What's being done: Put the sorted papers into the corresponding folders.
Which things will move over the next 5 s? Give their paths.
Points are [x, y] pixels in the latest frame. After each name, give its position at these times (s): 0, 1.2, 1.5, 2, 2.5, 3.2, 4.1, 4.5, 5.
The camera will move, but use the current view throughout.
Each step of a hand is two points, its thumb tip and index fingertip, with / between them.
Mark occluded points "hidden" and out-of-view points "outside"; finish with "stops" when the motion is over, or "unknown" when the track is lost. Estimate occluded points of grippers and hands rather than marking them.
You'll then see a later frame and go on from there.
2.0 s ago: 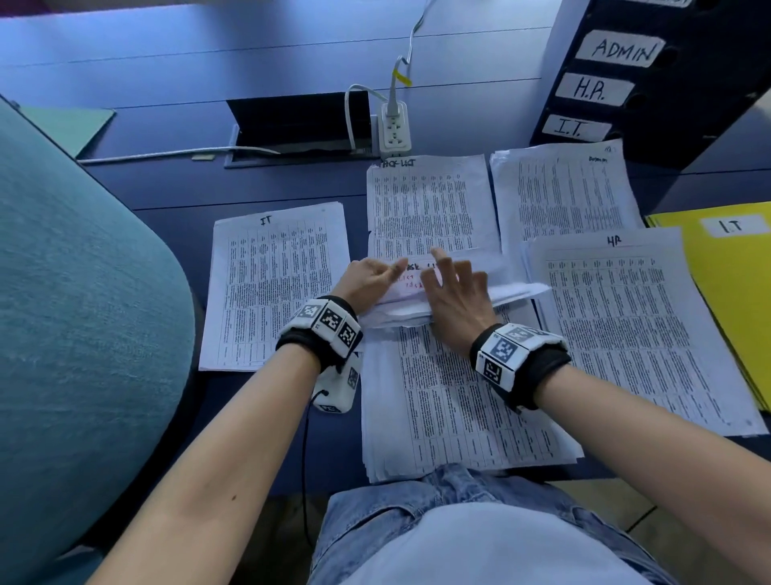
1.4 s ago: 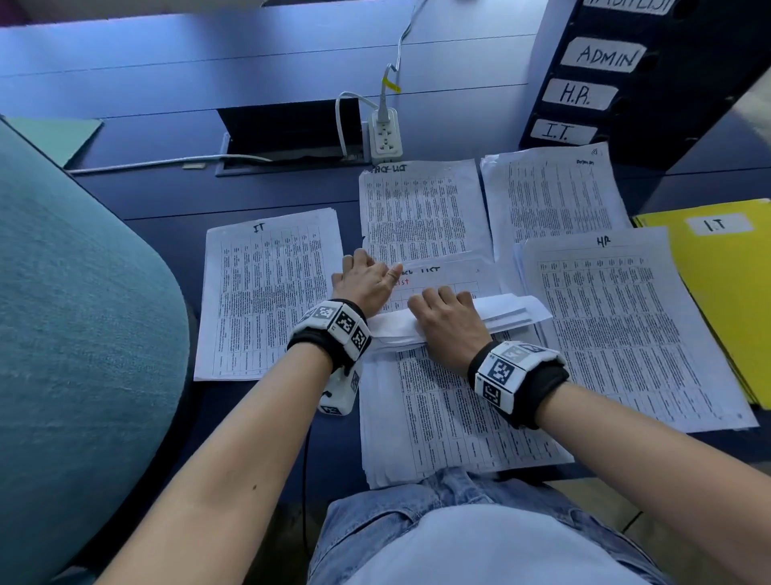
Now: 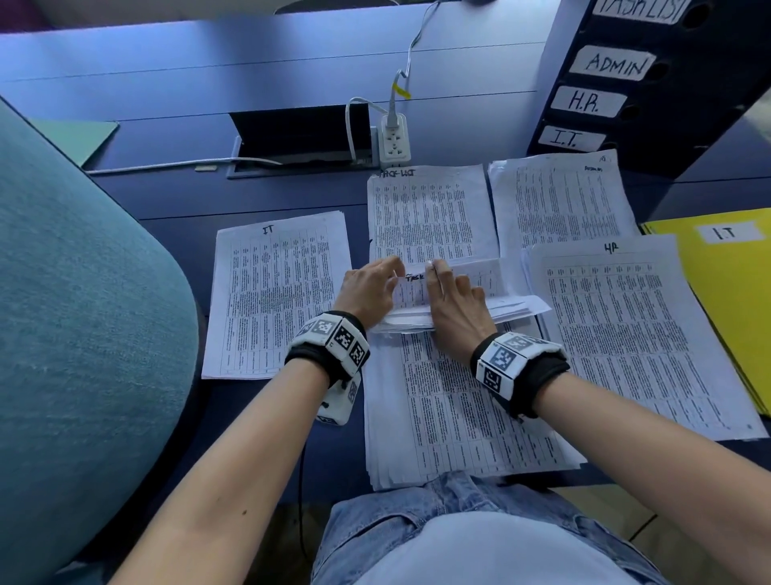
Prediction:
sheaf of printed papers headed TASK LIST: [458, 388] [460, 389] [460, 389] [459, 390] [460, 389] [459, 392] [460, 374] [461, 238] [468, 184]
left hand: [394, 277]/[400, 273] [397, 273]/[395, 276] [399, 288]/[393, 291] [397, 268]/[389, 296] [412, 280]/[410, 276] [400, 278]/[394, 277] [394, 246]/[417, 284] [393, 183]/[397, 178] [399, 128]/[384, 112]
right hand: [449, 321]/[432, 259] [445, 335]/[427, 319] [456, 330]/[425, 282] [459, 352]/[436, 326] [447, 314]/[435, 262] [464, 364]/[446, 333] [445, 269]/[448, 272] [517, 135]/[609, 88] [585, 127]/[629, 141]

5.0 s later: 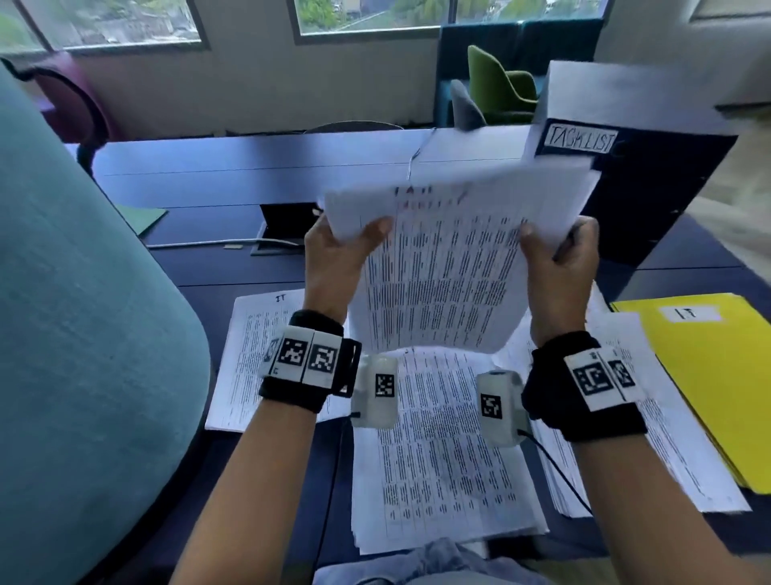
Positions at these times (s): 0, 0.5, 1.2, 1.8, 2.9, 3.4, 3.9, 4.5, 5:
sheaf of printed papers headed TASK LIST: [443, 263] [446, 300] [428, 201] [457, 195] [423, 297] stops
sheaf of printed papers headed IT: [441, 440] [441, 440] [441, 440] [441, 418] [445, 428] stops
left hand: [387, 222]/[375, 212] [397, 266]/[389, 252] [395, 252]/[385, 249] [435, 353]/[412, 333] [429, 347]/[434, 337] [425, 356]/[421, 326] [400, 370]/[386, 335] [388, 345]/[393, 349] [376, 332]/[378, 345]
right hand: [523, 225]/[553, 236] [521, 260]/[529, 251] [486, 219]/[483, 232] [494, 215]/[492, 217] [483, 331]/[472, 321] [479, 300]/[477, 295] [428, 370]/[425, 355] [423, 372]/[422, 329] [430, 369]/[422, 350]

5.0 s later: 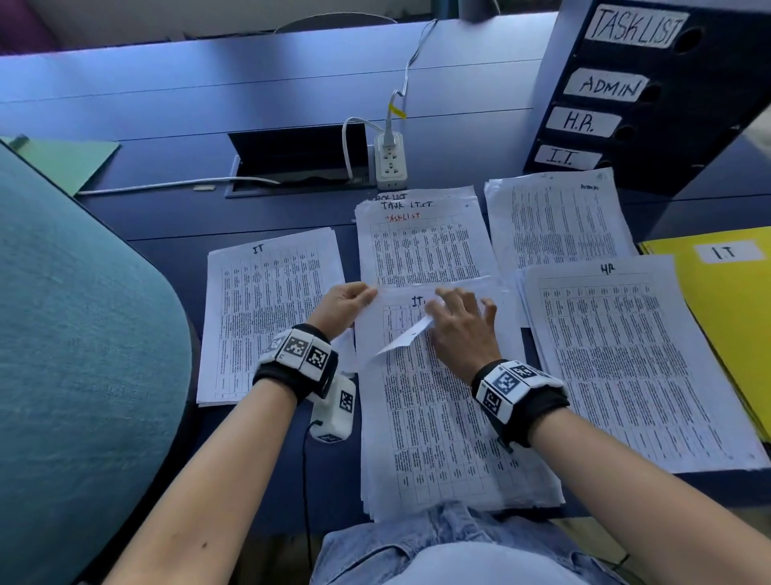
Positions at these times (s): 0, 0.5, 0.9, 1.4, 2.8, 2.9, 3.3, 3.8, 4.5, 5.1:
left hand: [375, 290]/[378, 305] [369, 291]/[372, 307] [377, 302]/[376, 308] [357, 318]/[378, 314] [381, 312]/[388, 312] [379, 313]/[388, 311] [380, 299]/[388, 310] [359, 305]/[368, 314] [360, 305]/[368, 315] [395, 310]/[390, 341]
right hand: [437, 327]/[426, 307] [412, 337]/[409, 301] [415, 350]/[403, 312] [416, 355]/[417, 361] [440, 365]/[418, 305] [436, 351]/[420, 286] [430, 350]/[420, 285] [439, 346]/[404, 287] [424, 349]/[413, 329] [431, 351]/[422, 327]

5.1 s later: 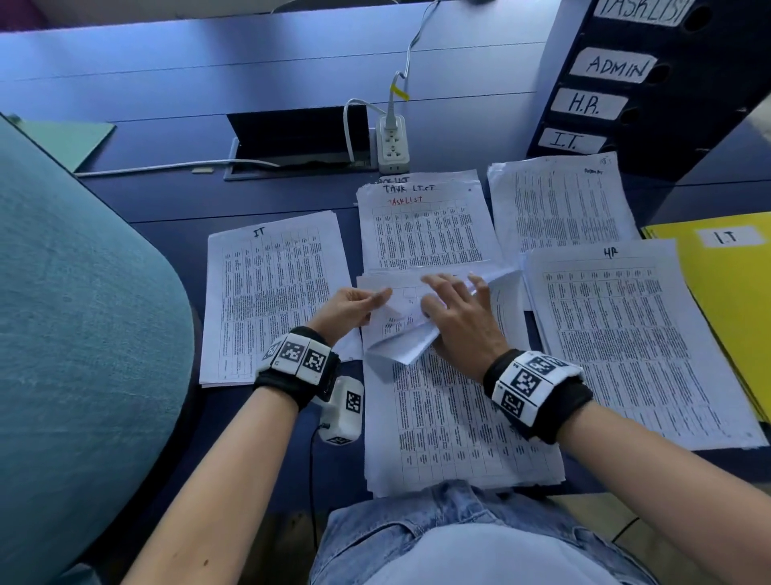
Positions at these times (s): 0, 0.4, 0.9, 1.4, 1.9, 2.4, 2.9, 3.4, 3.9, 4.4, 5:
left hand: [400, 289]/[394, 322] [389, 292]/[383, 277] [383, 287]/[384, 273] [391, 295]/[383, 306] [372, 281]/[388, 288] [406, 307]/[402, 317] [400, 323]/[395, 303] [393, 309]/[391, 284] [392, 304]/[393, 284] [394, 303]/[398, 287] [372, 293]/[358, 262]
right hand: [434, 333]/[426, 308] [438, 361]/[422, 353] [427, 335]/[405, 310] [423, 334]/[417, 268] [422, 333]/[410, 273] [396, 303]/[414, 318] [407, 299]/[406, 308] [391, 294]/[393, 298] [391, 301]/[395, 301] [394, 298]/[396, 301] [417, 295]/[416, 281]

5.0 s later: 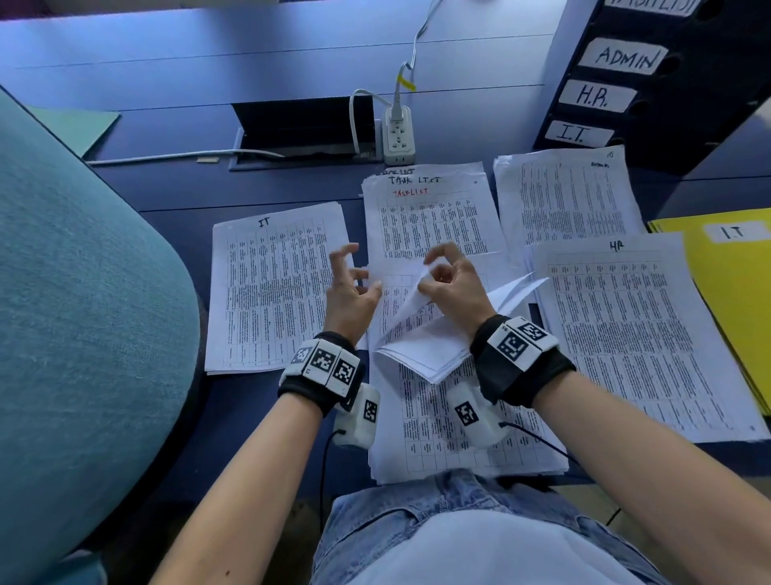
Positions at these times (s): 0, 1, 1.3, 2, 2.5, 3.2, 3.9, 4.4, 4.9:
sheaf of printed papers headed IT: [458, 376] [459, 377] [459, 374] [430, 236] [425, 219] [284, 283] stops
sheaf of printed papers headed ADMIN in red: hidden hidden [456, 381] [456, 381] [456, 381] [456, 381] [456, 381] [468, 358] [460, 361]
left hand: [377, 283]/[364, 251] [377, 308]/[393, 276] [395, 294]/[405, 308] [363, 217]/[348, 198] [360, 255]/[352, 246] [260, 290]/[213, 261] [419, 303]/[364, 262] [408, 283]/[402, 272] [387, 285]/[371, 246]
right hand: [423, 285]/[422, 270] [438, 322]/[413, 275] [431, 319]/[431, 293] [500, 220]/[502, 227] [489, 232]/[500, 220] [359, 288]/[352, 274] [501, 289]/[512, 276] [500, 293]/[512, 291] [525, 286]/[526, 274]

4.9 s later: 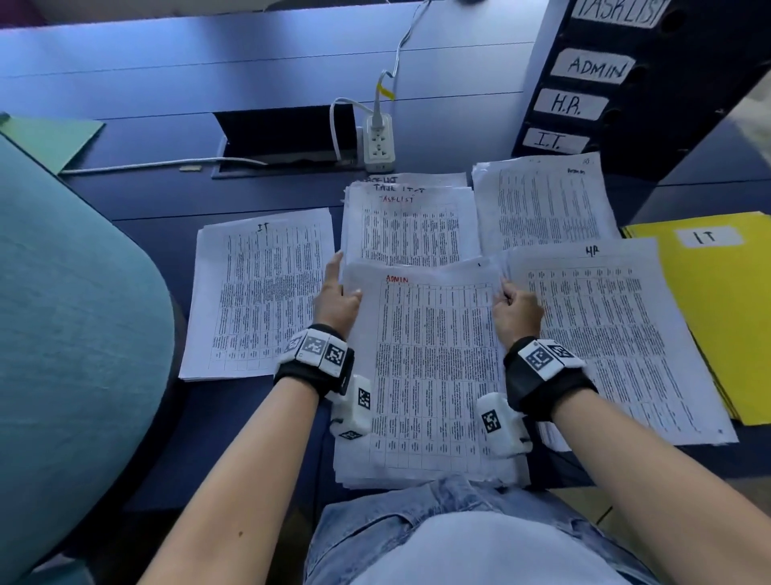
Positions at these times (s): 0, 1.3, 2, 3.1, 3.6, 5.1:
sheaf of printed papers headed ADMIN in red: [429, 368] [426, 372] [426, 371] [426, 378] [427, 377] [450, 155]
left hand: [362, 292]/[347, 253] [351, 278]/[356, 285] [345, 275]/[358, 281] [355, 273]/[356, 282] [364, 275]/[370, 281] [372, 196]/[378, 198]
right hand: [499, 291]/[501, 280] [488, 284]/[494, 269] [455, 290]/[457, 271] [392, 332]/[378, 301] [385, 324]/[379, 281] [501, 199]/[513, 197]

